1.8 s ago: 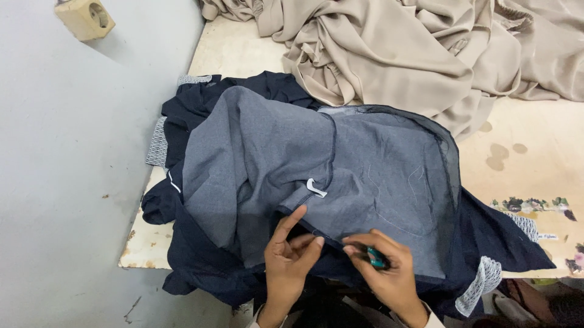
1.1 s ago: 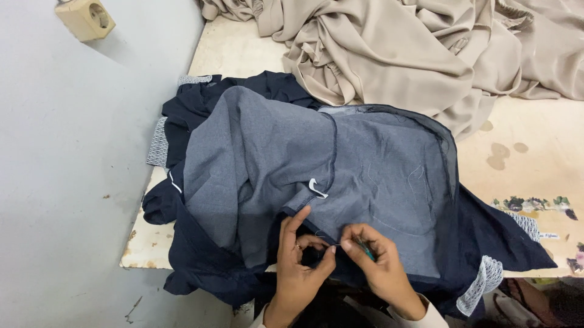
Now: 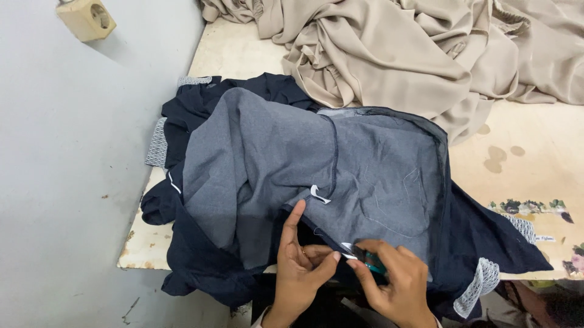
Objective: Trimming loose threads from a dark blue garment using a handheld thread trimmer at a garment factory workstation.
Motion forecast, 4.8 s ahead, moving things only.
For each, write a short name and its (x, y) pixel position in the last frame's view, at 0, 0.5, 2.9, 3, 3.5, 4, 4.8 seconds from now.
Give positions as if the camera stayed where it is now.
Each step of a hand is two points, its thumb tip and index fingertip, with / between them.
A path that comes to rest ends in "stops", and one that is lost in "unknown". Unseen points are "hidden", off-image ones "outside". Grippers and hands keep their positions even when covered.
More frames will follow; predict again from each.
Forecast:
dark blue garment with grey-blue inside: (313, 184) (313, 185) (340, 172) (349, 145) (343, 39) (329, 156) (328, 161)
teal thread trimmer: (367, 261) (362, 264) hidden (577, 152) (500, 184) (433, 213) (389, 239)
left hand: (339, 254)/(300, 203) (337, 257)/(301, 206) (202, 190)/(133, 207) (204, 104)/(159, 81) (195, 5)/outside (228, 175)/(214, 160) (347, 216)/(343, 216)
right hand: (351, 261)/(357, 251) (348, 263)/(355, 254) (552, 261)/(560, 237) (566, 168)/(579, 136) outside/(578, 111) (424, 220)/(421, 207) (371, 238)/(371, 227)

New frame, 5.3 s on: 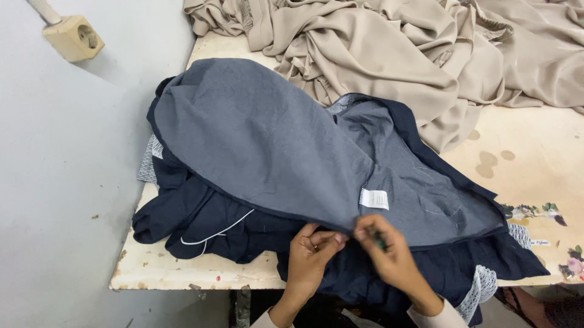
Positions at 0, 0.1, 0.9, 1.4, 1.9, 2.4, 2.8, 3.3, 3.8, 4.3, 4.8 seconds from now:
dark blue garment with grey-blue inside: (318, 178) (318, 178) (314, 179) (316, 179) (316, 180) (318, 181) (324, 181) (323, 168) (306, 154) (301, 146) (304, 150)
teal thread trimmer: (378, 240) (390, 234) (379, 242) (380, 240) (376, 243) (370, 232) (365, 224) (366, 202) (337, 171) (341, 159) (346, 163)
left hand: (341, 236)/(337, 222) (338, 234)/(331, 218) (343, 239)/(335, 239) (342, 239)/(335, 236) (343, 237)/(339, 226) (331, 222)/(331, 224) (339, 220)/(337, 218) (332, 198)/(321, 201) (323, 173)/(322, 173) (317, 153)/(320, 157) (316, 154)/(319, 158)
right hand: (360, 233)/(355, 235) (374, 228)/(371, 231) (358, 243)/(365, 236) (359, 236)/(363, 235) (357, 238)/(364, 236) (355, 233)/(362, 225) (349, 226)/(359, 218) (348, 203)/(353, 195) (328, 170)/(330, 168) (333, 157)/(334, 164) (333, 160)/(336, 169)

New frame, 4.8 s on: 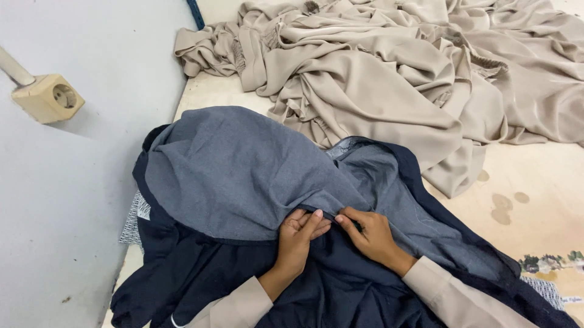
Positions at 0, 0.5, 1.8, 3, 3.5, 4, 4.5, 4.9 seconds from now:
teal thread trimmer: (353, 220) (358, 223) (362, 222) (356, 226) (388, 204) (354, 200) (344, 213) (343, 208)
left hand: (320, 213)/(323, 217) (330, 234)/(323, 221) (337, 229)/(335, 227) (329, 225)/(321, 210) (325, 218)/(328, 224) (319, 217)/(322, 215) stops
right hand: (340, 218)/(342, 227) (366, 220)/(357, 210) (347, 225)/(353, 217) (361, 225)/(351, 216) (371, 208)/(376, 192) (333, 200)/(331, 199) (347, 215)/(326, 210) (328, 219)/(335, 205)

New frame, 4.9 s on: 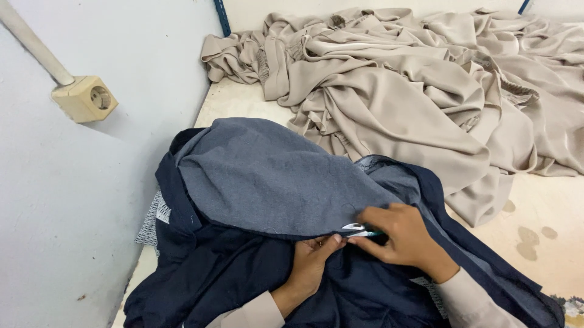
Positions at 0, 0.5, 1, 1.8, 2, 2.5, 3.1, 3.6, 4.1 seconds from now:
teal thread trimmer: (367, 231) (402, 215) (392, 239) (374, 251) (360, 252) (371, 243) (380, 243) (367, 245) (370, 242)
left hand: (338, 236)/(342, 232) (327, 227)/(332, 230) (339, 237)/(328, 240) (346, 243)/(335, 238) (347, 246)/(334, 238) (344, 244)/(329, 239) (345, 243)/(330, 234) (346, 247)/(336, 235) (346, 246)/(335, 239)
right hand: (351, 240)/(358, 226) (401, 218)/(400, 214) (370, 247)/(364, 228) (361, 238)/(352, 235) (373, 247)/(352, 240) (358, 248)/(363, 238) (361, 243)/(359, 243) (351, 249)/(355, 237) (354, 248)/(356, 238)

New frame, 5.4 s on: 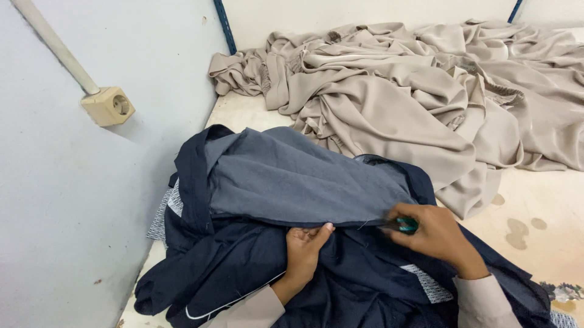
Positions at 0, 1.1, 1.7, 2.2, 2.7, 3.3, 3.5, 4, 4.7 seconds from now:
teal thread trimmer: (403, 225) (355, 223) (376, 219) (509, 196) (360, 231) (380, 227) (366, 224) (363, 232) (353, 225)
left hand: (331, 225)/(332, 227) (334, 229)/(334, 227) (311, 214)/(319, 231) (322, 218)/(314, 201) (338, 233)/(334, 221) (331, 226)/(335, 219) (331, 227)/(333, 218) (332, 229)/(329, 224) (338, 234)/(335, 229)
right hand: (386, 232)/(390, 223) (344, 227)/(345, 223) (383, 221)/(366, 208) (506, 205)/(507, 194) (346, 235)/(344, 217) (357, 233)/(361, 217) (355, 230)/(357, 218) (363, 229)/(356, 227) (346, 231)/(346, 221)

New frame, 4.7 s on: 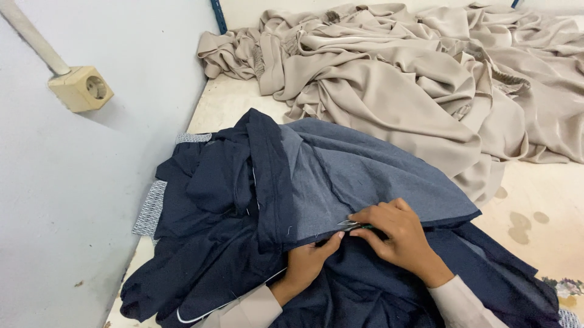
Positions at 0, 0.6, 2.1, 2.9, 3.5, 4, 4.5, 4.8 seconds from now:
teal thread trimmer: (358, 225) (359, 231) (379, 226) (358, 244) (368, 226) (362, 235) (363, 234) (367, 229)
left hand: (341, 233)/(337, 229) (337, 232)/(336, 231) (343, 231)/(317, 203) (345, 240)/(348, 234) (348, 234)/(341, 220) (349, 238)/(341, 243) (353, 240)/(346, 243) (334, 233)/(328, 231)
right hand: (351, 232)/(350, 221) (352, 237)/(353, 230) (381, 221)/(367, 217) (367, 230)/(347, 231) (360, 235)/(356, 222) (358, 240)/(355, 233) (357, 238)/(355, 236) (367, 234)/(355, 213)

